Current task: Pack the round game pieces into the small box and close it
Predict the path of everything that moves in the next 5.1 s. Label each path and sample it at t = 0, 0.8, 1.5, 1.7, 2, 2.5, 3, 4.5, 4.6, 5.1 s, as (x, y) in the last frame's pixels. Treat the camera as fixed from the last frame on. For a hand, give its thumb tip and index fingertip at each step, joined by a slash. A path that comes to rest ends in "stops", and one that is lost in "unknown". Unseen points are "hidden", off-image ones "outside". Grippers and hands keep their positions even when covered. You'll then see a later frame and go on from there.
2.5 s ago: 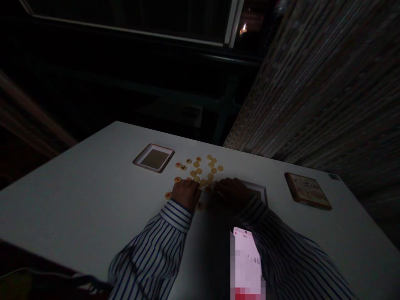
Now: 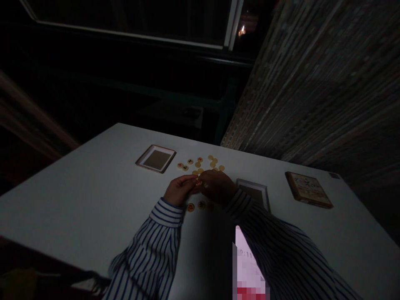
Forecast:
round wooden game piece with red character: (198, 178) (198, 189) hidden hidden hidden hidden hidden hidden hidden hidden
round wooden game piece: hidden hidden hidden hidden (204, 178) (200, 175) (199, 177) (187, 175) hidden hidden
left hand: (198, 180)/(197, 177) (181, 172)/(182, 170) (187, 176)/(188, 172) (188, 177)/(189, 173) (189, 177)/(190, 173) (195, 181)/(196, 174) (200, 181)/(199, 175) (188, 177)/(187, 172) stops
right hand: (197, 186)/(199, 181) (199, 192)/(200, 191) (207, 184)/(207, 179) (205, 185)/(205, 180) (205, 184)/(205, 180) (203, 175)/(205, 174) (200, 175)/(201, 173) (206, 176)/(205, 176) (206, 176)/(205, 175) (199, 181)/(199, 178)

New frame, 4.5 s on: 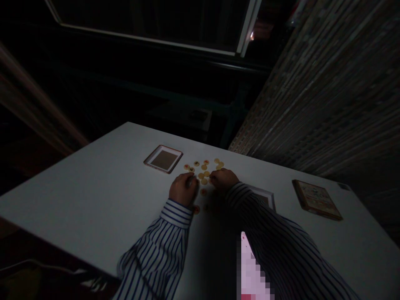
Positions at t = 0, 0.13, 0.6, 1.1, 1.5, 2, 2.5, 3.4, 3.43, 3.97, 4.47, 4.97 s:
round wooden game piece with dark character: hidden hidden (204, 178) (203, 178) (201, 176) (201, 177) (202, 177) (209, 184) (209, 184) (213, 187) (229, 189) (247, 196)
left hand: (195, 179)/(194, 174) (195, 179)/(194, 174) (194, 178)/(194, 174) (192, 181)/(195, 175) (200, 182)/(201, 175) (202, 181)/(200, 174) (206, 181)/(203, 174) (212, 188)/(208, 181) (213, 188)/(209, 182) (216, 189)/(211, 185) (233, 189)/(227, 186) (249, 194)/(246, 191)
right hand: (212, 179)/(211, 179) (213, 179)/(211, 178) (205, 184)/(205, 181) (205, 181)/(204, 179) (203, 176)/(204, 176) (203, 176)/(203, 176) (207, 175)/(207, 176) (248, 182)/(243, 179) (249, 182)/(244, 179) (259, 188)/(253, 184) (263, 193)/(256, 185) (269, 193)/(260, 185)

